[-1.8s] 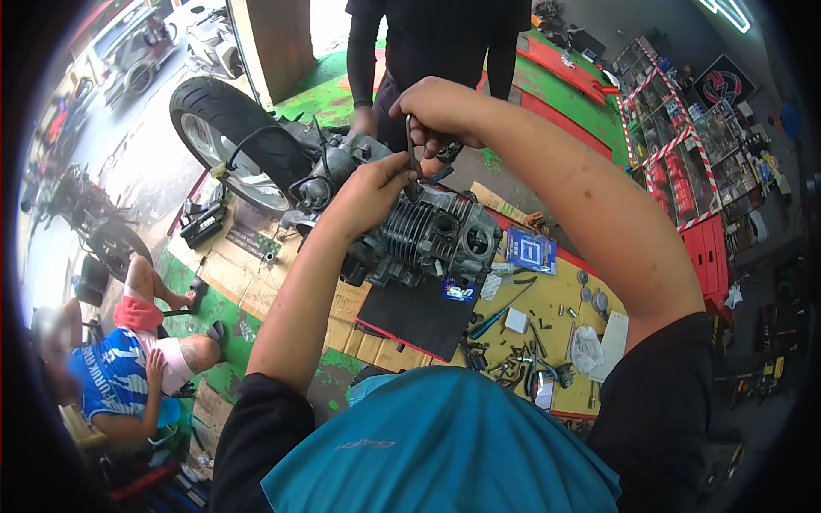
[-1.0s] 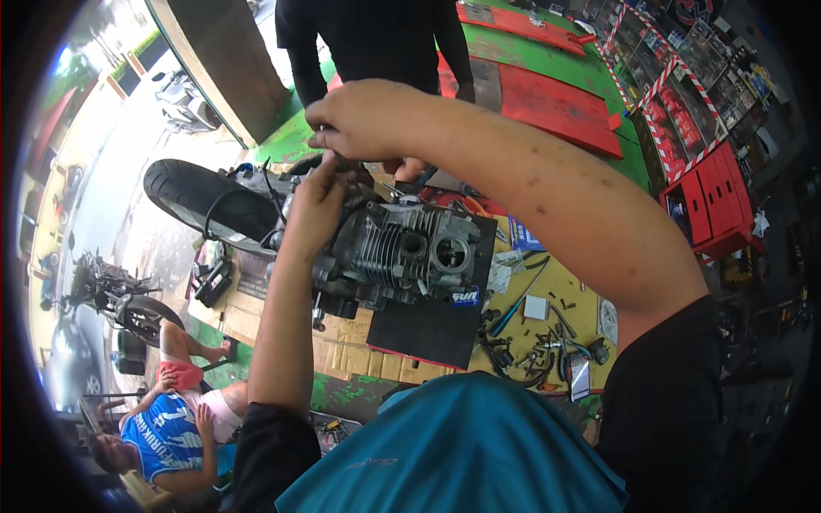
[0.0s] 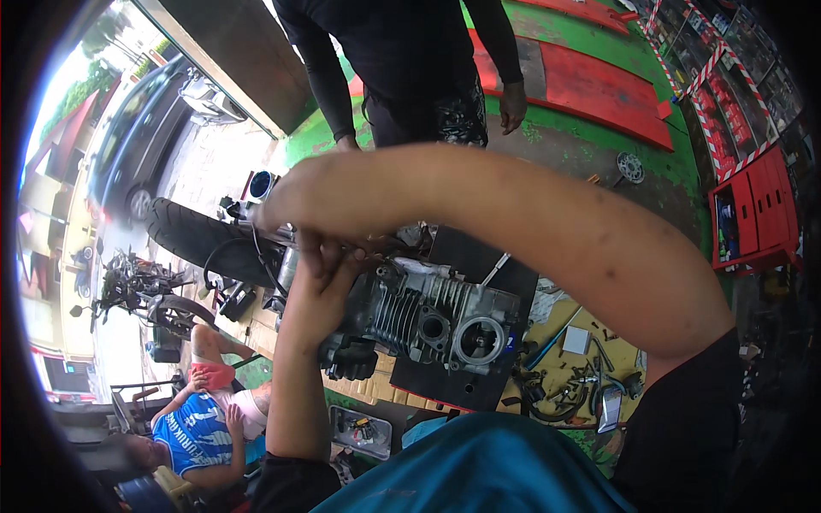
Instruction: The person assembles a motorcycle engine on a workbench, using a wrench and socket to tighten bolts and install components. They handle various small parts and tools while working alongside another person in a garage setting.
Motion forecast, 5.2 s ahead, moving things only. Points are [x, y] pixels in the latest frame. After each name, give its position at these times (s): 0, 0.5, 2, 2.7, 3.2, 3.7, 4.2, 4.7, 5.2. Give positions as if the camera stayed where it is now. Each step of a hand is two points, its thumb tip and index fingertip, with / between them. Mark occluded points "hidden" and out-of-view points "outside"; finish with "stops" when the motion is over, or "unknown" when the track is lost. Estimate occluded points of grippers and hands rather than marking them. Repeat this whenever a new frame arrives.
long silver hex key: hidden hidden [383, 248] [376, 247] [386, 234] [400, 241] [396, 237] [408, 232] [413, 234]
left hand: [354, 252]/[365, 241] [351, 268]/[360, 255] [363, 266]/[360, 236] [372, 266]/[366, 258] [373, 267]/[368, 262] [377, 260]/[376, 252] [378, 256]/[380, 244] [387, 248]/[391, 237] [390, 242]/[399, 231]
right hand: [284, 243]/[287, 229] [264, 233]/[297, 228] [407, 243]/[401, 236] [401, 230]/[393, 230] [395, 231]/[422, 204] [411, 246]/[451, 237] [409, 234]/[432, 214] [419, 232]/[458, 224] [429, 233]/[462, 229]

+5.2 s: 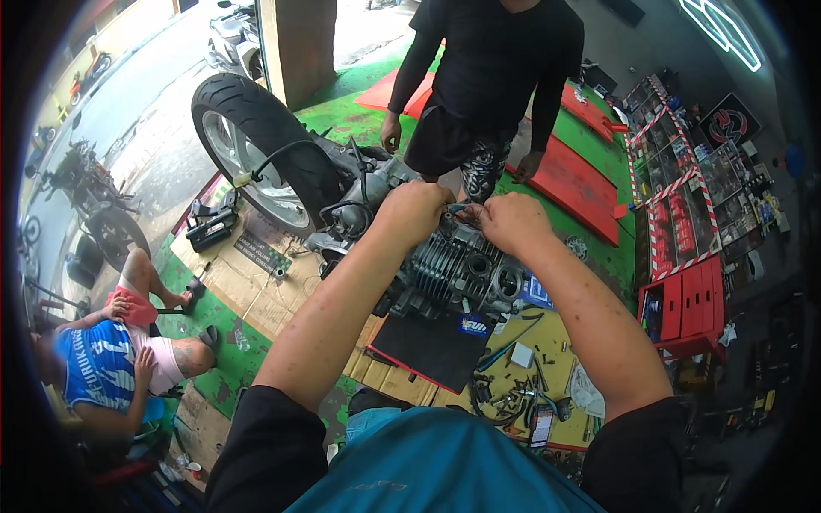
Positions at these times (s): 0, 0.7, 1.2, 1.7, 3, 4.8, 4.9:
long silver hex key: [458, 208] [459, 211] [460, 209] [453, 203] [454, 201] [458, 225] [458, 226]
left hand: [440, 208]/[445, 203] [440, 208]/[451, 203] [441, 206]/[450, 201] [440, 209]/[443, 200] [442, 209]/[440, 205] [446, 234]/[439, 227] [446, 234]/[438, 227]
right hand: [474, 209]/[491, 218] [474, 216]/[492, 232] [469, 212]/[493, 230] [466, 205]/[491, 209] [454, 206]/[481, 201] [471, 228]/[485, 226] [471, 227]/[486, 225]

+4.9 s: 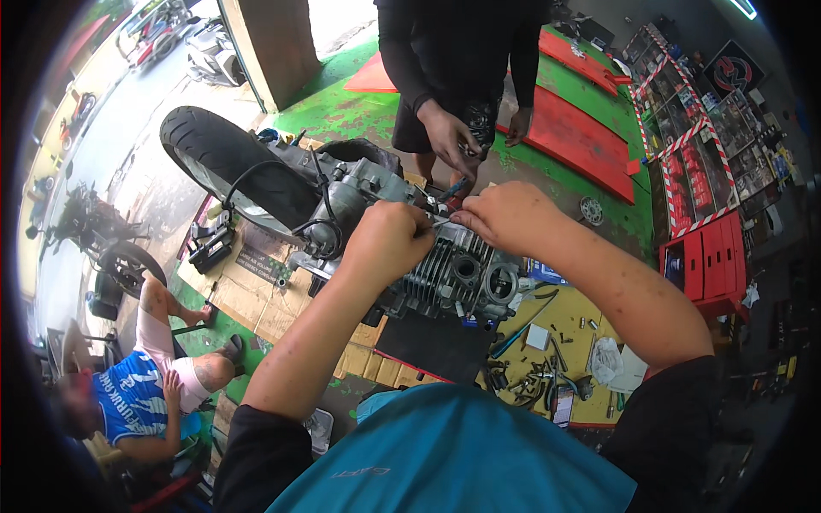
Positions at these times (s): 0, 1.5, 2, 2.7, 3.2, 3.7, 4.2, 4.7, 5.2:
left hand: [430, 234]/[422, 226] [431, 230]/[432, 215] [430, 233]/[421, 220] [428, 237]/[421, 226] [432, 233]/[426, 218] [433, 230]/[430, 216] [434, 230]/[428, 214] [433, 227]/[428, 211] [435, 222]/[429, 206]
right hand: [457, 222]/[477, 215] [481, 243]/[490, 235] [479, 212]/[487, 207] [464, 214]/[481, 207] [466, 222]/[491, 229] [469, 223]/[503, 214] [466, 225]/[504, 222] [470, 233]/[502, 228] [465, 222]/[489, 223]

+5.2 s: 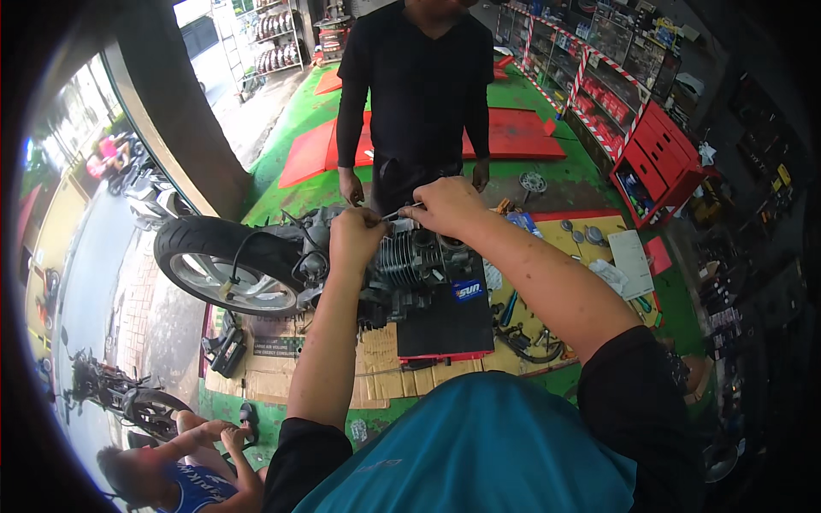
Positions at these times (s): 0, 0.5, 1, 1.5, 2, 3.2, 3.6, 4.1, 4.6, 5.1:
long silver hex key: [395, 214] [547, 239] [581, 308] [570, 281] stops
L-shaped chrome socket wrench: hidden [367, 331] [367, 331] [367, 331] [367, 331] [367, 331] [370, 331] [386, 358] [382, 344] [389, 344]
left hand: [388, 228]/[379, 221] [381, 242]/[374, 218] [351, 248]/[344, 214] [333, 282]/[323, 267] [322, 284]/[306, 259] [353, 367]/[323, 367] [350, 340]/[336, 338] [352, 346]/[356, 347] [351, 333]/[362, 331] [351, 329]/[366, 332]
right hand: [406, 214]/[425, 208] [550, 257]/[552, 259] [579, 327]/[578, 320] [580, 293]/[577, 288] [577, 302]/[577, 291] [542, 321]/[537, 310] [482, 339]/[472, 328] [420, 367]/[410, 353] [400, 357]/[401, 346] [403, 361]/[404, 349]

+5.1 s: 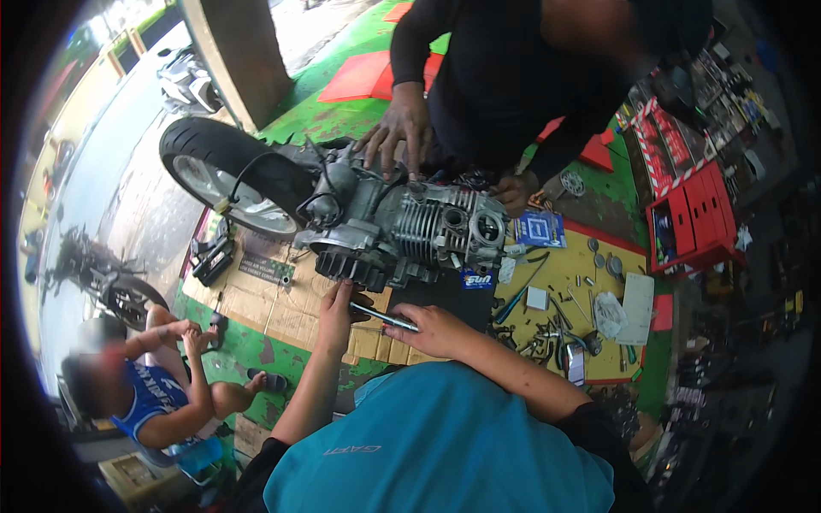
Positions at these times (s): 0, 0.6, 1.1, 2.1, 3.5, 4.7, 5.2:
dark steel hex key: hidden [560, 333] [560, 333] [562, 332] [608, 320] [545, 326] [554, 368]
left hand: [346, 280]/[360, 287] [326, 279]/[340, 288] [317, 290]/[310, 275] [325, 286]/[294, 271] [230, 292]/[200, 278] [414, 156]/[416, 138] [327, 159]/[333, 145]
right hand: [389, 334]/[394, 318] [504, 352]/[497, 355] [540, 362]/[543, 361] [555, 349]/[556, 348] [603, 317]/[604, 317] [536, 342]/[547, 331] [552, 376]/[555, 368]

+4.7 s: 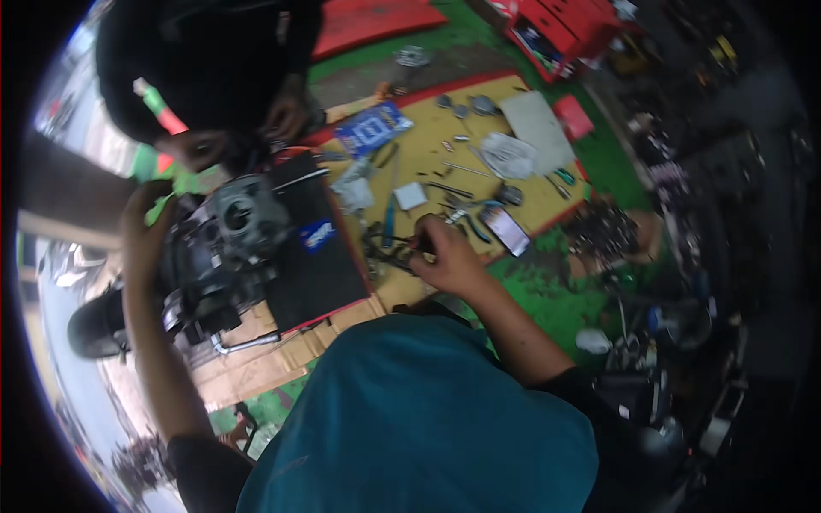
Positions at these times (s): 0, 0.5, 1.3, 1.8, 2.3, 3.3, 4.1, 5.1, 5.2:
dark steel hex key: [402, 240] [480, 254] [482, 251] [400, 243] [234, 225] [198, 207] [204, 210] [205, 221] [206, 220]
left hand: [171, 201]/[165, 183] [139, 254]/[138, 239] [137, 267]/[132, 253] [164, 261]/[156, 241] [181, 241]/[178, 231] [178, 233]/[174, 218] [179, 236]/[179, 223] [185, 232]/[182, 226] [185, 232]/[182, 227]
right hand: [416, 256]/[421, 237] [491, 258]/[490, 248] [491, 256]/[493, 254] [433, 278]/[430, 253] [283, 242]/[253, 222] [216, 192]/[209, 189] [221, 193]/[219, 193] [218, 212]/[214, 204] [219, 211]/[215, 205]

